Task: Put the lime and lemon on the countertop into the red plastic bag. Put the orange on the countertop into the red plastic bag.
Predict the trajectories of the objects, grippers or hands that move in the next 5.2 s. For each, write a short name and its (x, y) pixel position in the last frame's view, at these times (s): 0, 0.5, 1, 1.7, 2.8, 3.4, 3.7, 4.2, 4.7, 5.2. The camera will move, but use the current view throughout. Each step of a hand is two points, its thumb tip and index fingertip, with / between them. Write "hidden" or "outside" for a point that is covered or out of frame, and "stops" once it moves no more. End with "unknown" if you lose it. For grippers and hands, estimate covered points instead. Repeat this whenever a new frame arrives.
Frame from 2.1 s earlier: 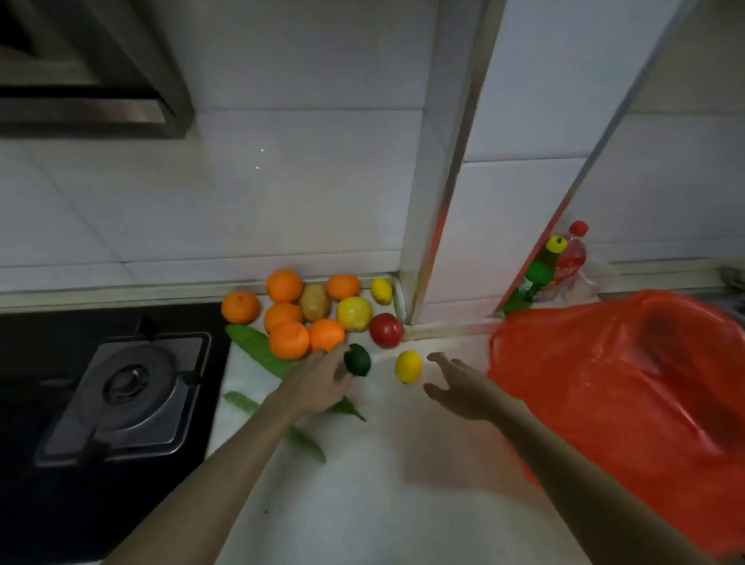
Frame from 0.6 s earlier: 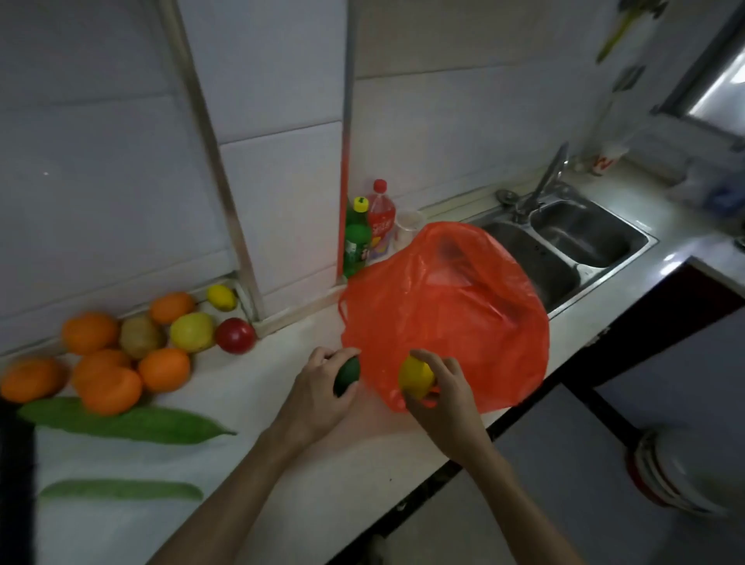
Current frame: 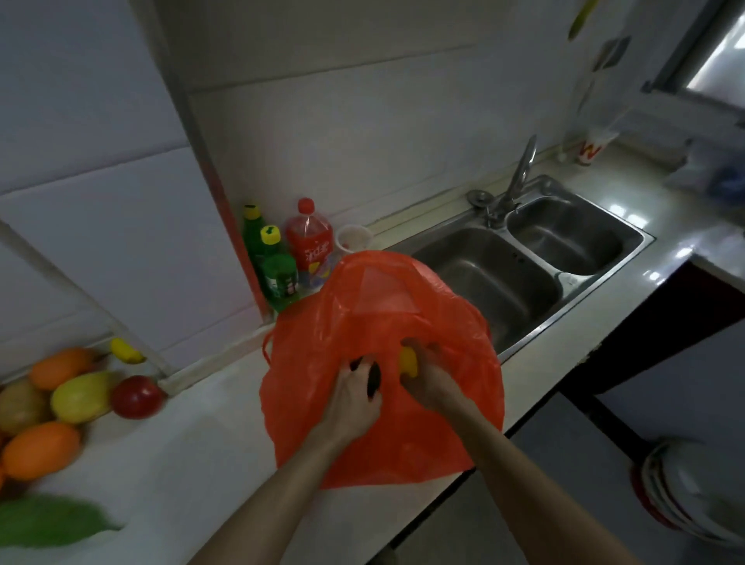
dark green lime: (369, 376) (365, 361) (361, 365) stops
orange: outside outside outside outside outside outside (349, 512) (355, 325) (336, 328) (330, 335)
orange: (42, 450) (42, 450) (42, 450) (42, 450) (36, 450) (304, 499) (406, 450) (380, 315) (370, 315) (368, 319)
left hand: (378, 390)/(375, 357) (379, 371)/(373, 344) (364, 416)/(356, 384) outside outside outside/(133, 517) (368, 538)/(351, 461) (367, 333)/(347, 301) (340, 345)/(330, 312) (305, 384)/(293, 354)
right hand: (400, 377)/(403, 339) (399, 371)/(395, 338) (392, 434)/(394, 383) outside/(32, 546) (25, 475)/(4, 430) outside/(304, 494) (393, 493)/(417, 436) (381, 324)/(390, 290) (373, 318)/(380, 293) (344, 375)/(341, 338)

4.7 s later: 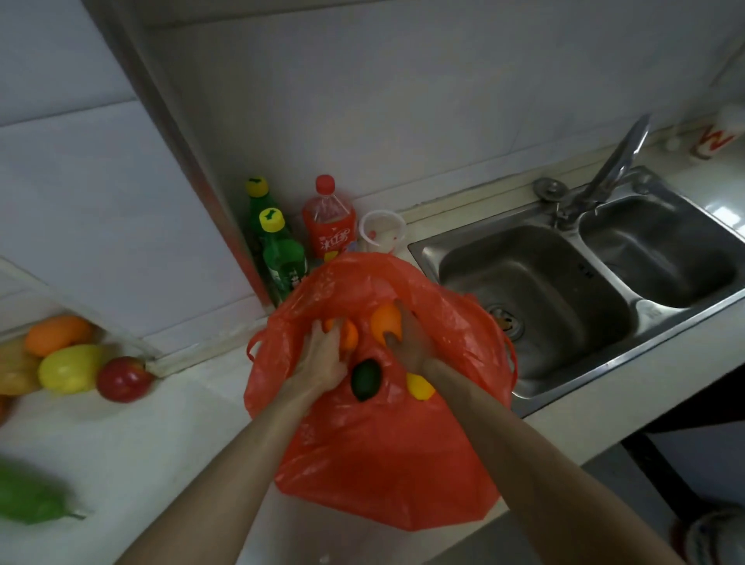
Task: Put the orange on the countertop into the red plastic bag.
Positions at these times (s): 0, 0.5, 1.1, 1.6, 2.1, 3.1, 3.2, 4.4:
orange: outside outside outside outside outside outside outside (327, 410)
large yellow-green round fruit: (72, 369) (72, 369) (72, 369) (72, 369) (58, 374) outside outside (390, 370)
left hand: (344, 356)/(339, 314) (274, 425)/(268, 382) outside outside outside outside outside (335, 408)/(328, 371)
right hand: (387, 332)/(401, 300) (325, 420)/(332, 368) outside outside (68, 405)/(40, 355) outside outside (391, 379)/(399, 332)

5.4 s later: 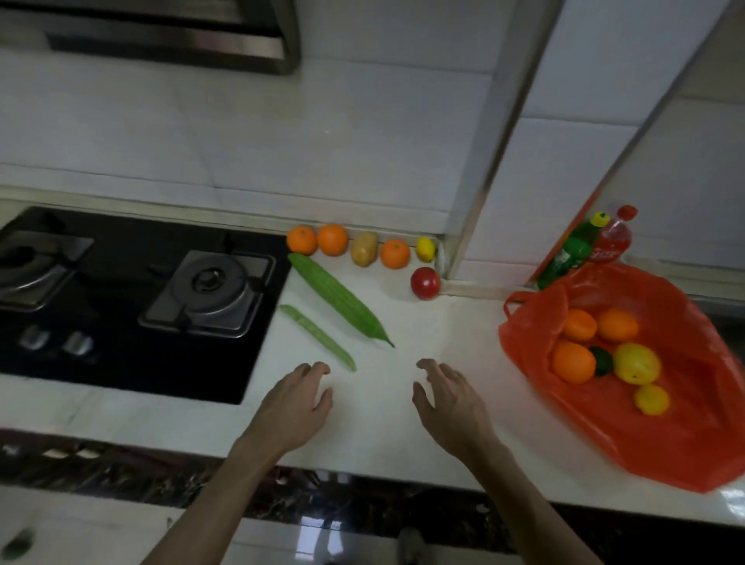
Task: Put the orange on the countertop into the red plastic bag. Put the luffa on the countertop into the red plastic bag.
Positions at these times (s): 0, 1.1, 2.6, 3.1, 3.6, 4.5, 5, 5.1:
orange: (303, 240) (306, 242) (406, 388) (591, 376) (570, 323) (542, 311) stops
orange: (333, 239) (332, 237) (491, 434) (634, 399) (616, 389) (610, 384) stops
left hand: (331, 384)/(330, 365) (309, 246)/(298, 220) (412, 412)/(418, 360) (614, 395)/(615, 347) (597, 334)/(589, 298) (574, 324)/(570, 306) (393, 384)/(388, 368) (363, 387)/(358, 370)
right hand: (415, 383)/(418, 361) (324, 244)/(328, 218) (469, 446)/(505, 407) (631, 410)/(658, 376) (619, 393)/(635, 362) (616, 353)/(628, 330) (461, 404)/(462, 381) (426, 412)/(426, 386)

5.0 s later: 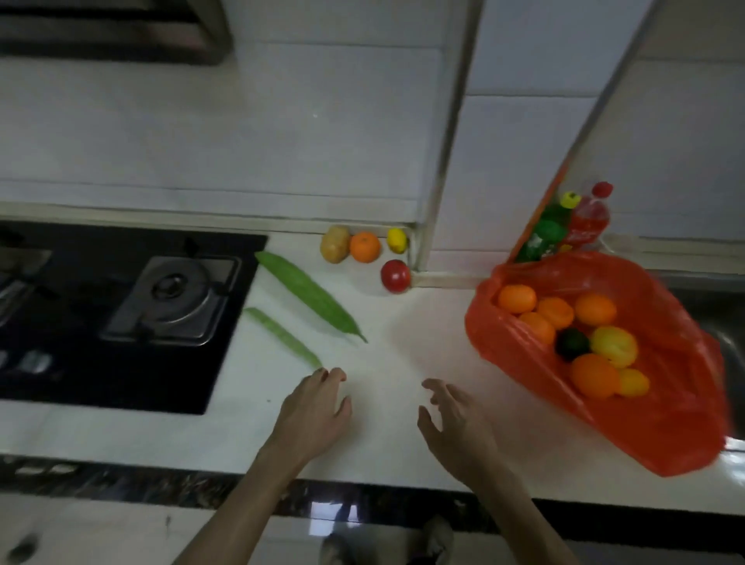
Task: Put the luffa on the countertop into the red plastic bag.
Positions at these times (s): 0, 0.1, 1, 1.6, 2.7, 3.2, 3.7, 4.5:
large green luffa: (310, 294) (310, 294) (302, 285) (326, 309) (596, 399) (634, 350) (651, 353) (642, 359)
thin light green bean pod: (284, 337) (284, 337) (290, 340) (280, 339) (531, 359) (574, 330) (578, 342) (574, 338)
left hand: (348, 390)/(345, 372) (316, 395)/(314, 376) (292, 327)/(277, 307) (277, 335)/(275, 311) (544, 365)/(570, 331) (595, 326)/(604, 300) (597, 334)/(609, 316) (373, 375)/(377, 355)
right hand: (419, 408)/(421, 382) (382, 418)/(384, 390) (304, 305)/(291, 277) (315, 315)/(316, 282) (601, 380)/(621, 352) (629, 336)/(643, 310) (640, 343)/(660, 313) (420, 387)/(426, 359)

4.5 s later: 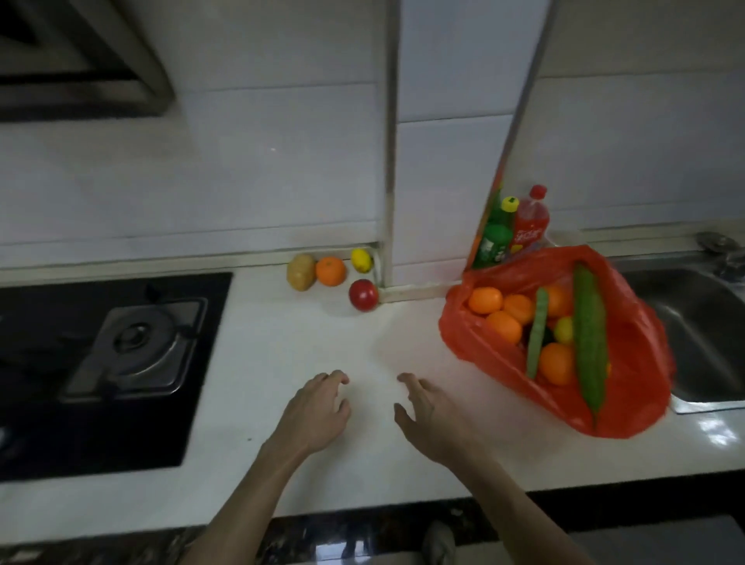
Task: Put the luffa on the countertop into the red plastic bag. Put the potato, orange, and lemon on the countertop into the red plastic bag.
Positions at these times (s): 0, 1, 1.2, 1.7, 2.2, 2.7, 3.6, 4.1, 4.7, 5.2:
potato: (302, 271) (302, 271) (305, 268) (289, 279) (314, 354) (454, 359) (548, 326) (552, 338) stops
orange: (331, 270) (331, 270) (328, 271) (324, 275) (378, 365) (529, 397) (547, 295) (558, 300) (560, 307) (560, 307)
left hand: (349, 395)/(351, 375) (299, 281)/(290, 254) (314, 275)/(303, 248) (295, 285)/(287, 257) (323, 365)/(313, 326) (465, 376)/(463, 329) (558, 332)/(558, 295) (522, 307)/(512, 283) (353, 365)/(349, 343) (315, 331)/(310, 313)
right hand: (395, 401)/(399, 372) (327, 273)/(328, 249) (322, 273)/(323, 253) (323, 278)/(323, 254) (367, 386)/(372, 344) (516, 416)/(542, 374) (562, 295)/(566, 266) (570, 298)/(573, 277) (417, 379)/(420, 357) (353, 312)/(360, 291)

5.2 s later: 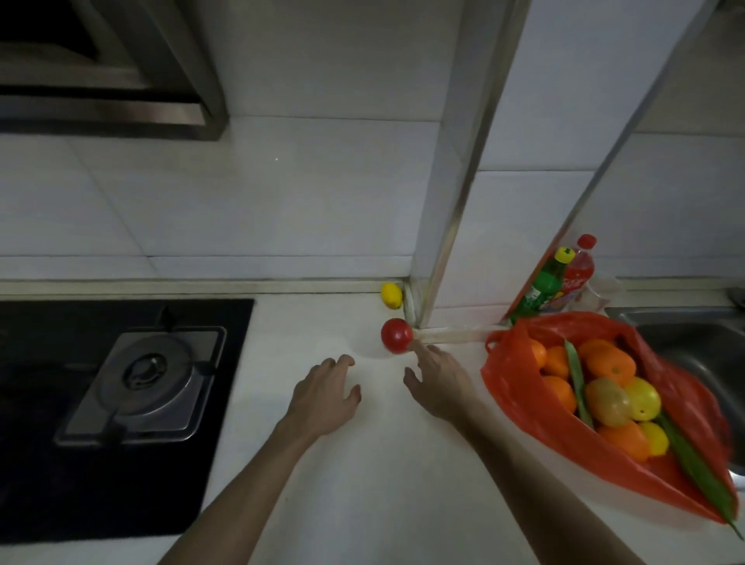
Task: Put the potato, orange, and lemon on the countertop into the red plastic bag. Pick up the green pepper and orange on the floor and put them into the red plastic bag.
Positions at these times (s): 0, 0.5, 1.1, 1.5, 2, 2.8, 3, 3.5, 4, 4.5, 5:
red apple: (397, 335) (396, 334) (374, 339) (329, 343) (414, 404) (571, 362) (558, 355) (564, 354) (564, 354) hidden hidden
small yellow lemon: (391, 295) (385, 294) (382, 297) (382, 308) (513, 451) (683, 454) (669, 462) (672, 472) (672, 472) (672, 472) hidden
left hand: (360, 384)/(352, 360) (405, 340)/(390, 310) (386, 343)/(371, 316) (342, 352)/(327, 318) (433, 431)/(419, 373) (593, 379)/(579, 337) (577, 368)/(563, 329) (603, 377)/(593, 343) outside outside outside
right hand: (403, 365)/(408, 340) (388, 298)/(380, 277) (390, 290)/(384, 284) (377, 317)/(376, 294) (507, 469)/(519, 438) (678, 452)/(684, 431) (671, 462)/(673, 438) (738, 507)/outside outside outside outside

